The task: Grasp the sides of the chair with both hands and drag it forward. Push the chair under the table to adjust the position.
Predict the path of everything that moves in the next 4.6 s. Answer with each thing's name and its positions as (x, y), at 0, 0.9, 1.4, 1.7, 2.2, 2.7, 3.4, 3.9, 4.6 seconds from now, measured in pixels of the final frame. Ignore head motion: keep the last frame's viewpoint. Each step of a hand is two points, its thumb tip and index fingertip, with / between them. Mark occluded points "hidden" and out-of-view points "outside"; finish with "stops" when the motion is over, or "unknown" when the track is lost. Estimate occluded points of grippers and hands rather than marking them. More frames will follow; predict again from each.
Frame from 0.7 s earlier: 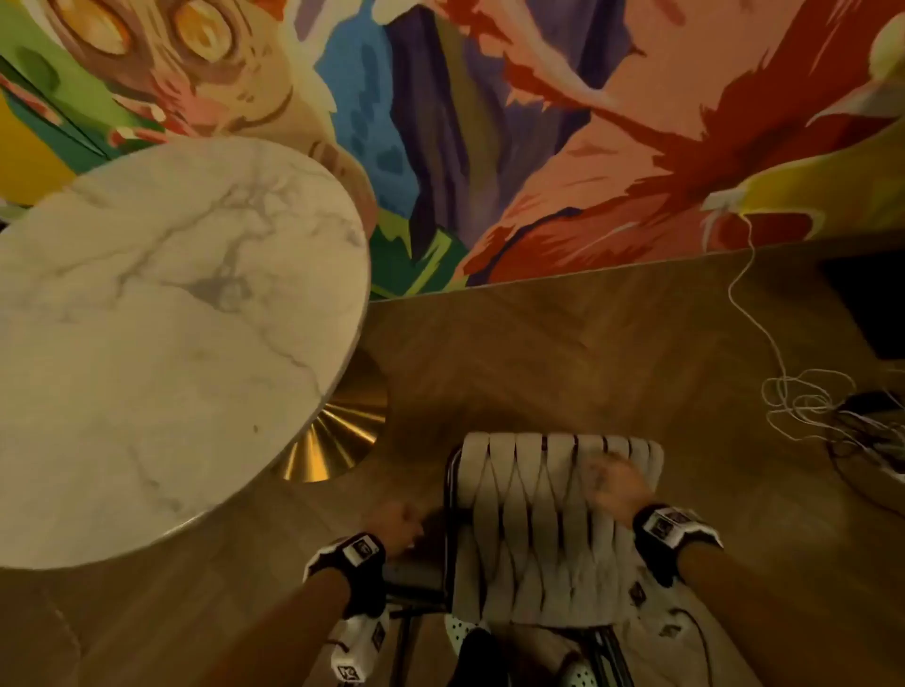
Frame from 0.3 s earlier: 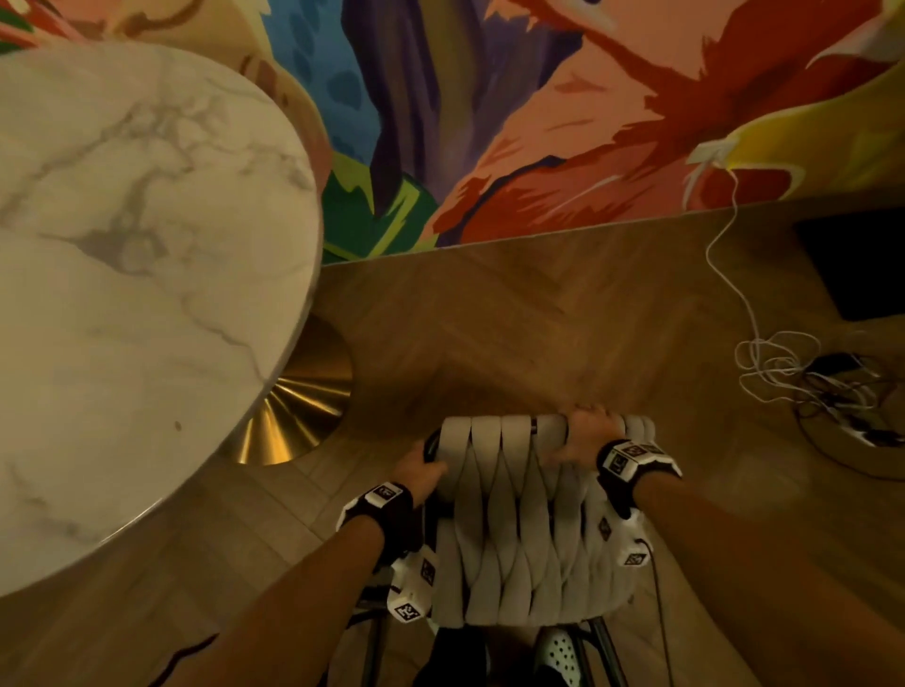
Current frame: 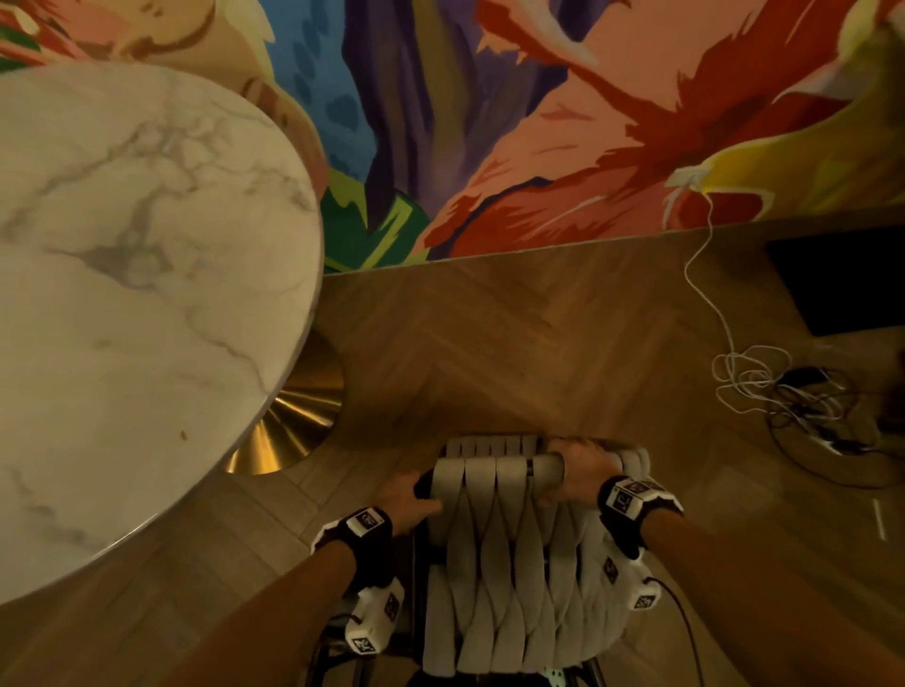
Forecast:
grey woven-back chair: (512, 559) (580, 428) (571, 474) (562, 506) (564, 527) (555, 517) (555, 436) (526, 376) (506, 337)
left hand: (440, 506)/(436, 481) (482, 567)/(472, 532) (443, 676)/(446, 673) outside outside outside (509, 654)/(496, 642) (456, 520)/(451, 500) (428, 496)/(439, 455)
right hand: (534, 506)/(542, 460) (631, 561)/(648, 522) (613, 684)/(610, 628) outside outside outside (709, 608)/(699, 592) (634, 522)/(657, 470) (607, 460)/(604, 422)

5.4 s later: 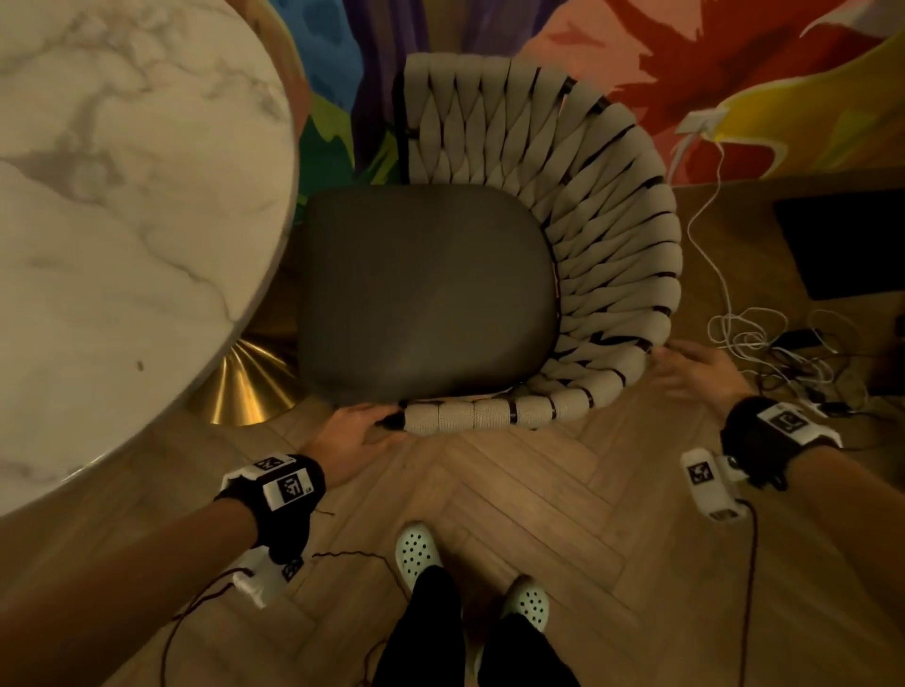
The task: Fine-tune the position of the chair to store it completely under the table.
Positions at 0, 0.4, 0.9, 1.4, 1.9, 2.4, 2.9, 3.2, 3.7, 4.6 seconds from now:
grey woven-back chair: (488, 262) (489, 243) (502, 192) (494, 207) (454, 181) (446, 190) (441, 193) (439, 195) (440, 193) (449, 199)
left hand: (413, 431)/(406, 408) (397, 435)/(405, 409) (424, 381)/(425, 376) (429, 375)/(416, 390) (402, 343)/(382, 347) (414, 354)/(395, 353) (413, 353)/(394, 352) (408, 359)/(392, 360) (402, 359)/(378, 363) (420, 380)/(420, 352)
right hand: (650, 347)/(665, 345) (637, 338)/(648, 345) (663, 254)/(663, 274) (653, 278)/(658, 295) (605, 238)/(616, 254) (554, 298)/(565, 296) (561, 297)/(570, 298) (563, 300)/(575, 299) (594, 267)/(596, 288) (634, 241)/(627, 246)

